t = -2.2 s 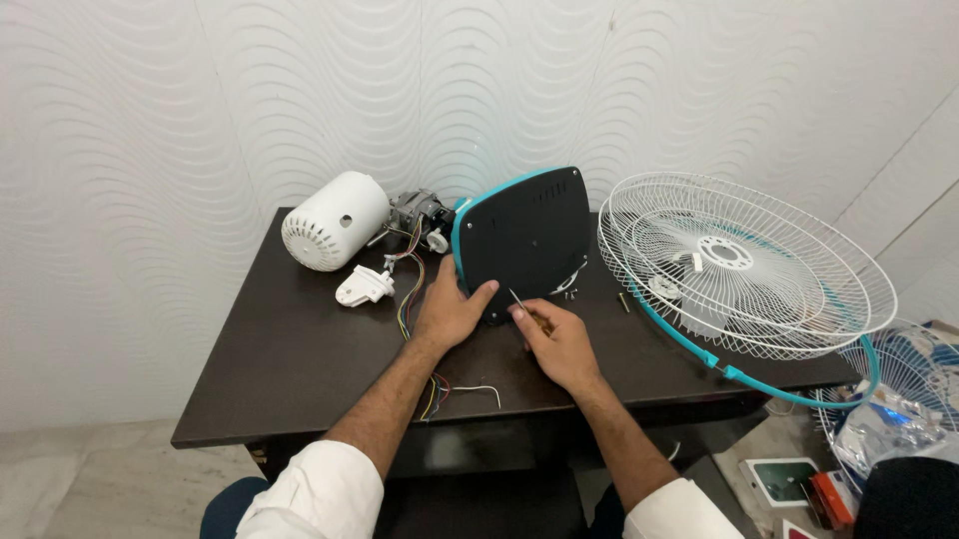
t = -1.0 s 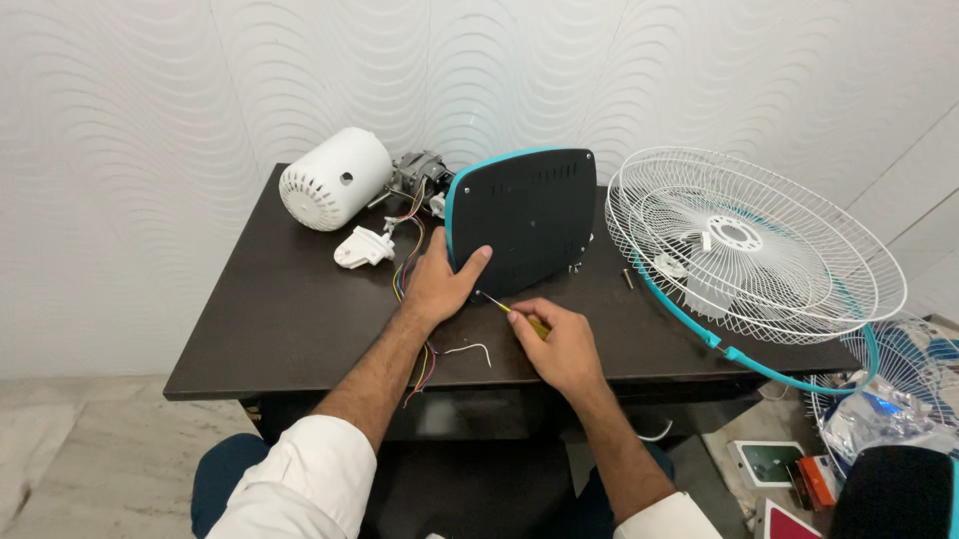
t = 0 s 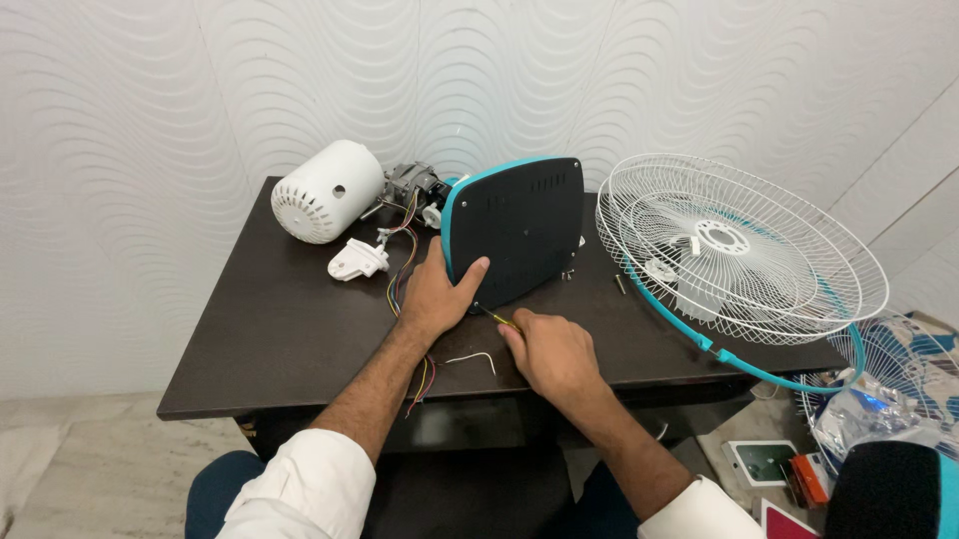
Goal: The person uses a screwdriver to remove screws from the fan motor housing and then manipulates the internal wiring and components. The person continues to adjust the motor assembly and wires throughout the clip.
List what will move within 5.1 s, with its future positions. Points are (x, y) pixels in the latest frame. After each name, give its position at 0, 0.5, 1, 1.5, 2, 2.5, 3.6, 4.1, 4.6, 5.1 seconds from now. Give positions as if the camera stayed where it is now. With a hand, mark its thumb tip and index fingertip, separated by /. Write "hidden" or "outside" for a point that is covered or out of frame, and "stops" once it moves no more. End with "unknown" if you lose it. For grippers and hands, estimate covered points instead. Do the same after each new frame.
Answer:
yellow-handled screwdriver: (505, 322) (507, 319) (506, 321) (508, 321) (506, 318) (501, 317) (482, 305) (482, 301) stops
left hand: (484, 263)/(456, 242) (486, 265)/(456, 246) (485, 266)/(457, 249) (484, 264)/(456, 246) (484, 265)/(456, 246) (485, 265)/(456, 246) (461, 240)/(459, 249) (461, 237)/(459, 239) (459, 235)/(456, 239) (457, 230)/(456, 233)
right hand: (502, 328)/(522, 337) (501, 327)/(525, 325) (506, 333)/(527, 331) (504, 330)/(529, 331) (503, 329)/(522, 319) (504, 322)/(524, 332) (475, 308)/(485, 297) (475, 303)/(487, 297) (476, 299)/(486, 294) (475, 298)/(483, 289)

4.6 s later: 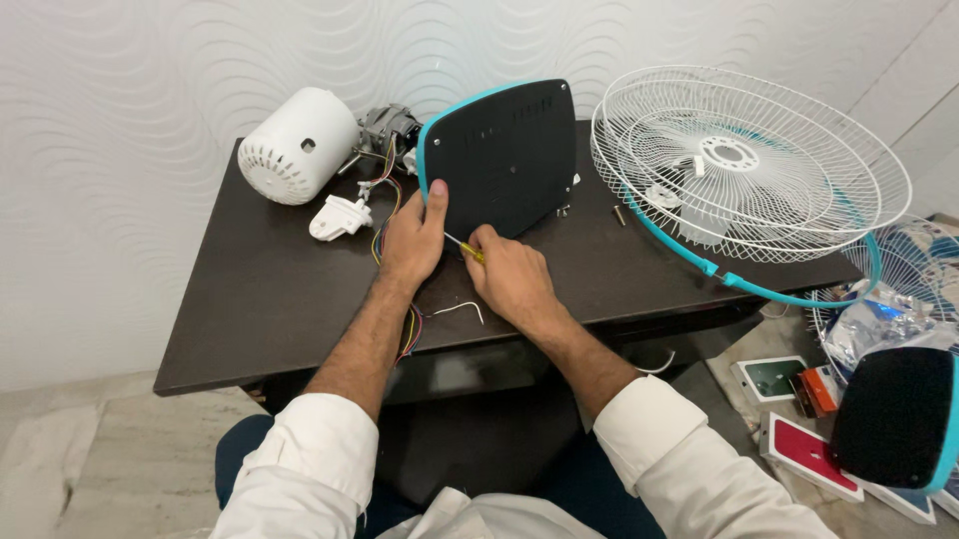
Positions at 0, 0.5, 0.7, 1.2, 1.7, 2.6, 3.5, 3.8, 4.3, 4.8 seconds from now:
black and teal fan base: (501, 165) (496, 162) (496, 161) (496, 167) (492, 171) (473, 180) stops
yellow-handled screwdriver: (469, 250) (467, 248) (465, 252) (466, 260) (495, 255) (582, 215) (572, 240) (567, 236) (567, 229) (565, 227)
left hand: (440, 183)/(440, 188) (438, 177)/(440, 183) (435, 179)/(439, 185) (434, 184)/(438, 194) (432, 182)/(432, 186) (442, 191)/(404, 184) (442, 195)/(410, 179) (444, 191)/(410, 177) (443, 192)/(413, 189) (444, 192)/(414, 187)
right hand: (466, 250)/(477, 244) (464, 249)/(472, 239) (464, 258)/(476, 237) (464, 264)/(473, 251) (493, 263)/(502, 249) (584, 218)/(582, 215) (568, 238)/(577, 248) (570, 239)/(584, 251) (566, 232)/(581, 241) (570, 228)/(586, 246)

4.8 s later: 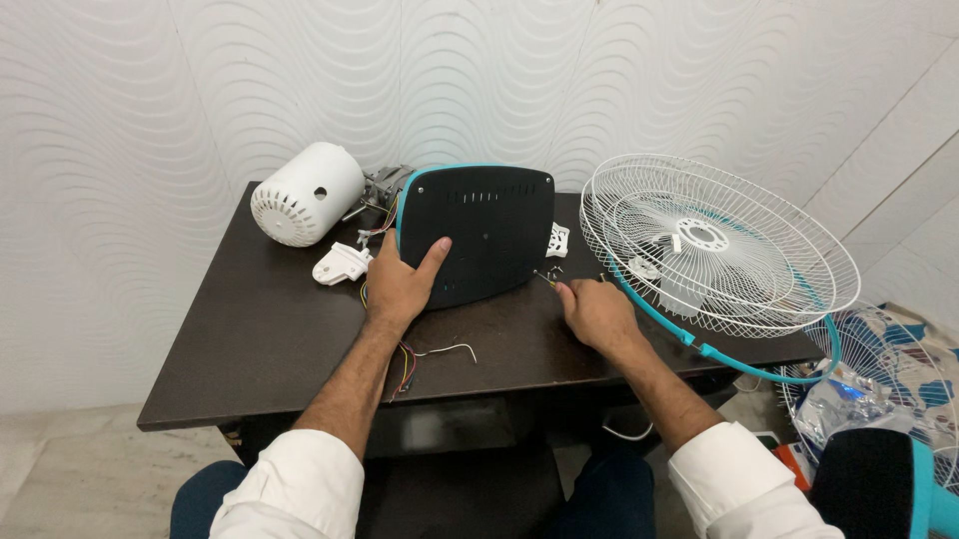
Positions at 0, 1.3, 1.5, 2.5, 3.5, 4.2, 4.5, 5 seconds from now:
yellow-handled screwdriver: (554, 284) (558, 278) (555, 278) (563, 270) (540, 267) stops
right hand: (560, 286)/(573, 304) (556, 284)/(576, 287) (555, 283)/(572, 281) (549, 279)/(562, 275) (538, 271)/(547, 268) (540, 277)/(548, 268) stops

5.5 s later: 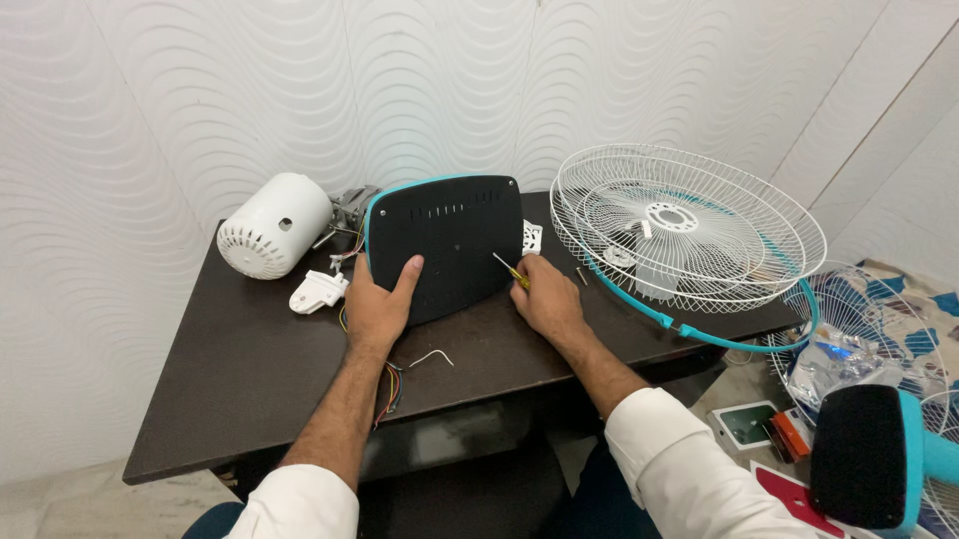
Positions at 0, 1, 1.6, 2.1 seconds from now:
yellow-handled screwdriver: (517, 275) (561, 243) (450, 258) (434, 254)
left hand: (420, 262)/(392, 255) (399, 252)/(391, 263) (412, 265)/(400, 265) (417, 264)/(403, 256)
right hand: (514, 284)/(523, 277) (563, 245)/(563, 254) (452, 269)/(453, 255) (435, 257)/(441, 253)

